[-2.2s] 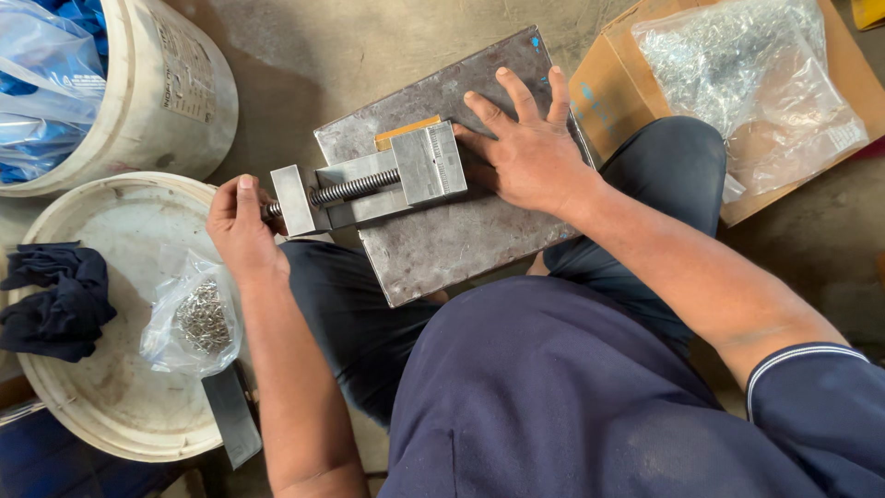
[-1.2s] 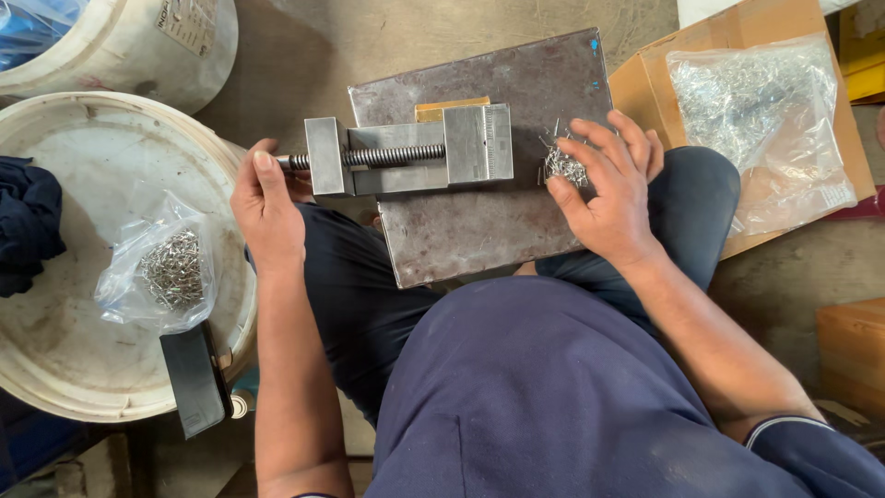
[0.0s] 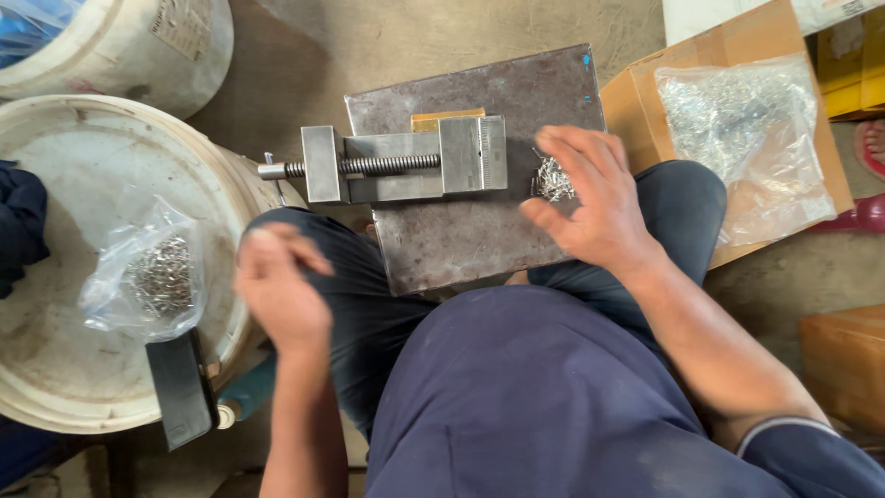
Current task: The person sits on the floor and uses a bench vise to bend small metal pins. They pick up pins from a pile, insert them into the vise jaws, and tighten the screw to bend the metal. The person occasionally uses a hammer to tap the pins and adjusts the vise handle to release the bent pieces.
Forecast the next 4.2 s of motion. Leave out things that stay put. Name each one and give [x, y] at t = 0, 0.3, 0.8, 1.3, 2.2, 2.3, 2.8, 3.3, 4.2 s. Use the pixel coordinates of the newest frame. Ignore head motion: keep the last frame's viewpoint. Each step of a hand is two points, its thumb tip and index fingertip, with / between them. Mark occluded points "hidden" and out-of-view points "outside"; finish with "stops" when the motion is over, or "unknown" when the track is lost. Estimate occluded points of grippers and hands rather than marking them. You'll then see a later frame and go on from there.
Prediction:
bunch of bent metal pins: [483, 149] [483, 149] [478, 205] [478, 228] [484, 226] [476, 245] [194, 312] hidden hidden
left hand: [260, 230]/[295, 227] [429, 190]/[492, 203] [401, 183]/[496, 203] [412, 186]/[500, 201] [483, 196]/[498, 205] [481, 211]/[495, 221] [176, 294]/[189, 292] unknown
right hand: [522, 208]/[545, 142] [474, 220]/[478, 106] [476, 237]/[472, 140] [501, 261]/[505, 194] [533, 241]/[534, 221] [538, 241]/[535, 222] [530, 224]/[533, 211] [526, 227]/[529, 216] [584, 219]/[577, 223]

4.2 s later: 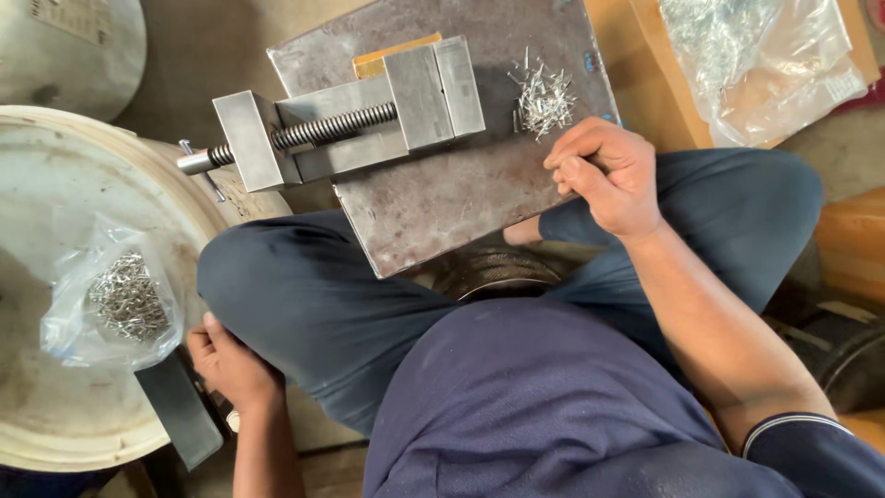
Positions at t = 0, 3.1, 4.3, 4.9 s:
left hand: [206, 318]/[223, 323] [375, 373]/[370, 373] [286, 397]/[286, 375] [291, 445]/[293, 405]

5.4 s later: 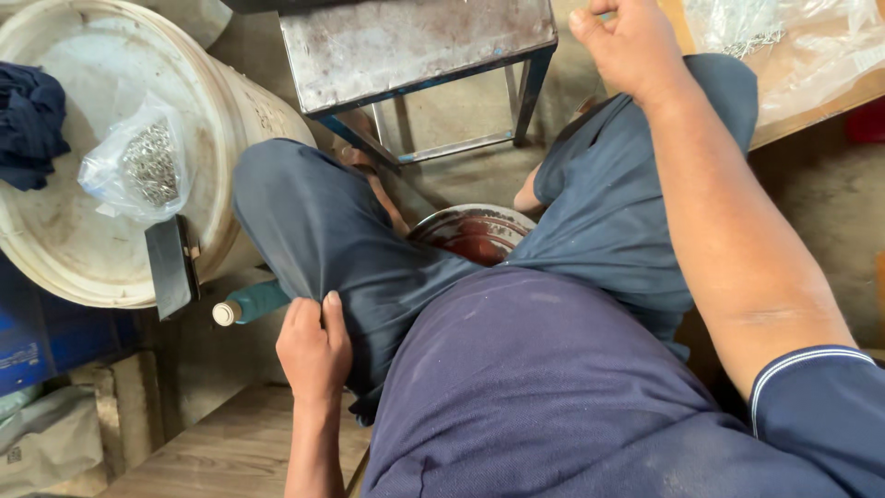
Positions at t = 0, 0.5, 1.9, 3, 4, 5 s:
left hand: [336, 298]/[325, 325] [393, 221]/[376, 209] [493, 224]/[451, 213] [522, 222]/[521, 195] [333, 66]/[337, 63] [304, 88]/[265, 80]
right hand: [575, 24]/[593, 9] [587, 16]/outside [600, 5]/[608, 8] [616, 70]/[618, 40] outside [499, 16]/outside

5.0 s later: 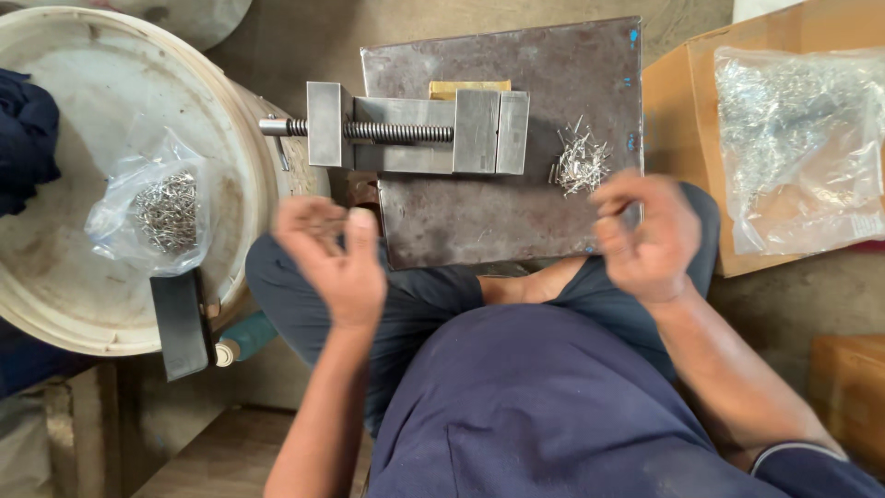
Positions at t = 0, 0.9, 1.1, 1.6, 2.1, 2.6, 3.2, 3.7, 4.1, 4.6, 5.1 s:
small silver metal pin: hidden hidden hidden hidden hidden [552, 177] [514, 227] [505, 223] [526, 221] [529, 221] [521, 225]
left hand: [366, 219]/[322, 205] [399, 204]/[380, 187] [396, 207]/[378, 190] [396, 212]/[374, 198] [402, 214]/[380, 198] [422, 241]/[384, 220] [497, 223]/[489, 239] [489, 231]/[481, 243] [267, 173]/[284, 167] [306, 143]/[296, 110] [267, 125]/[278, 109]
right hand: [598, 219]/[610, 193] [539, 244]/[546, 231] [574, 230]/[573, 222] [587, 196]/[589, 190] [563, 196]/[565, 182] [545, 185]/[545, 182] [516, 239]/[513, 228] [504, 239]/[508, 235] [533, 228]/[533, 224] [536, 224]/[538, 221] [529, 227]/[534, 223]

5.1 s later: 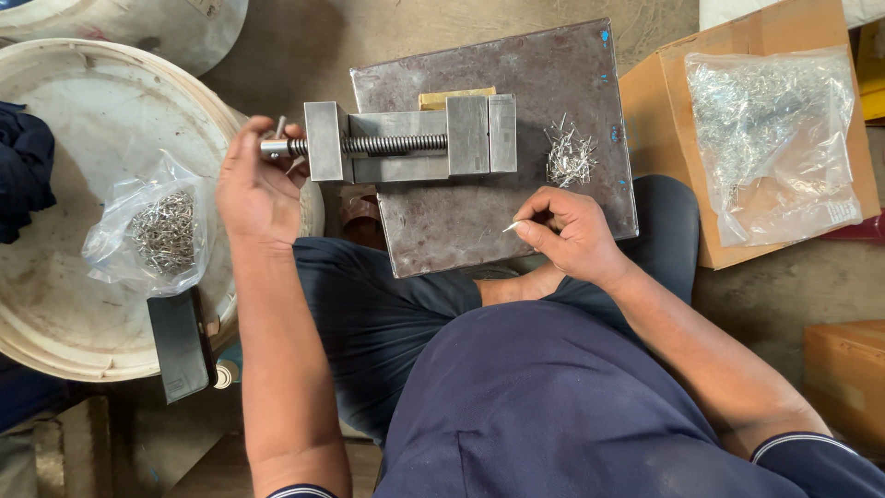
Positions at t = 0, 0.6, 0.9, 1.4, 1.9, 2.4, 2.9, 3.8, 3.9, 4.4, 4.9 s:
small silver metal pin: [510, 227] [508, 231] [508, 231] [508, 229] [481, 134] [472, 128] [476, 129] stops
small silver metal pin: hidden hidden hidden hidden hidden hidden hidden hidden hidden [544, 177] [537, 199]
left hand: [257, 141]/[268, 125] [257, 150]/[263, 137] [255, 164]/[263, 151] [283, 196]/[223, 184] [475, 195]/[427, 145] [462, 184]/[430, 151] [460, 178]/[414, 139] [288, 159]/[272, 130] [281, 152]/[271, 131] [278, 170]/[258, 151] [255, 149]/[251, 141]
right hand: [520, 228]/[524, 224] [519, 231]/[520, 228] [518, 232]/[520, 227] [518, 231]/[519, 227] [488, 131]/[493, 122] [478, 130]/[476, 119] [488, 149]/[480, 130] [556, 199]/[558, 184] [553, 197]/[555, 180] [546, 182]/[546, 179] [546, 205]/[545, 199]

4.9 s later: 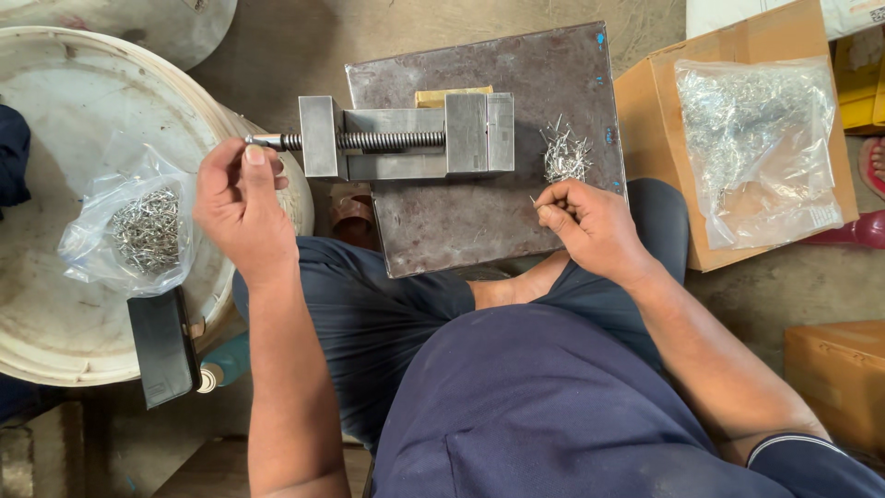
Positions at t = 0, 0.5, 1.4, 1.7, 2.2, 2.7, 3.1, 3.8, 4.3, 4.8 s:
small silver metal pin: [534, 202] [537, 197] [499, 236] [499, 221] [485, 132] stops
small silver metal pin: hidden hidden hidden hidden hidden hidden hidden hidden [540, 199] [513, 218]
left hand: [252, 149]/[247, 141] [253, 106]/[259, 120] [489, 226]/[488, 233] [493, 214]/[485, 232] [496, 213]/[497, 211] [497, 212]/[495, 210] [496, 210]/[490, 208] [490, 209]/[485, 205] [496, 217]/[488, 207] [514, 231]/[505, 217]
right hand: [543, 208]/[542, 202] [547, 206]/[547, 199] [517, 228]/[511, 236] [509, 229]/[508, 220] [496, 128]/[499, 120] [504, 131]/[498, 116] [580, 201]/[581, 186] [568, 202]/[562, 189] [545, 204]/[547, 198] [524, 211]/[528, 207]

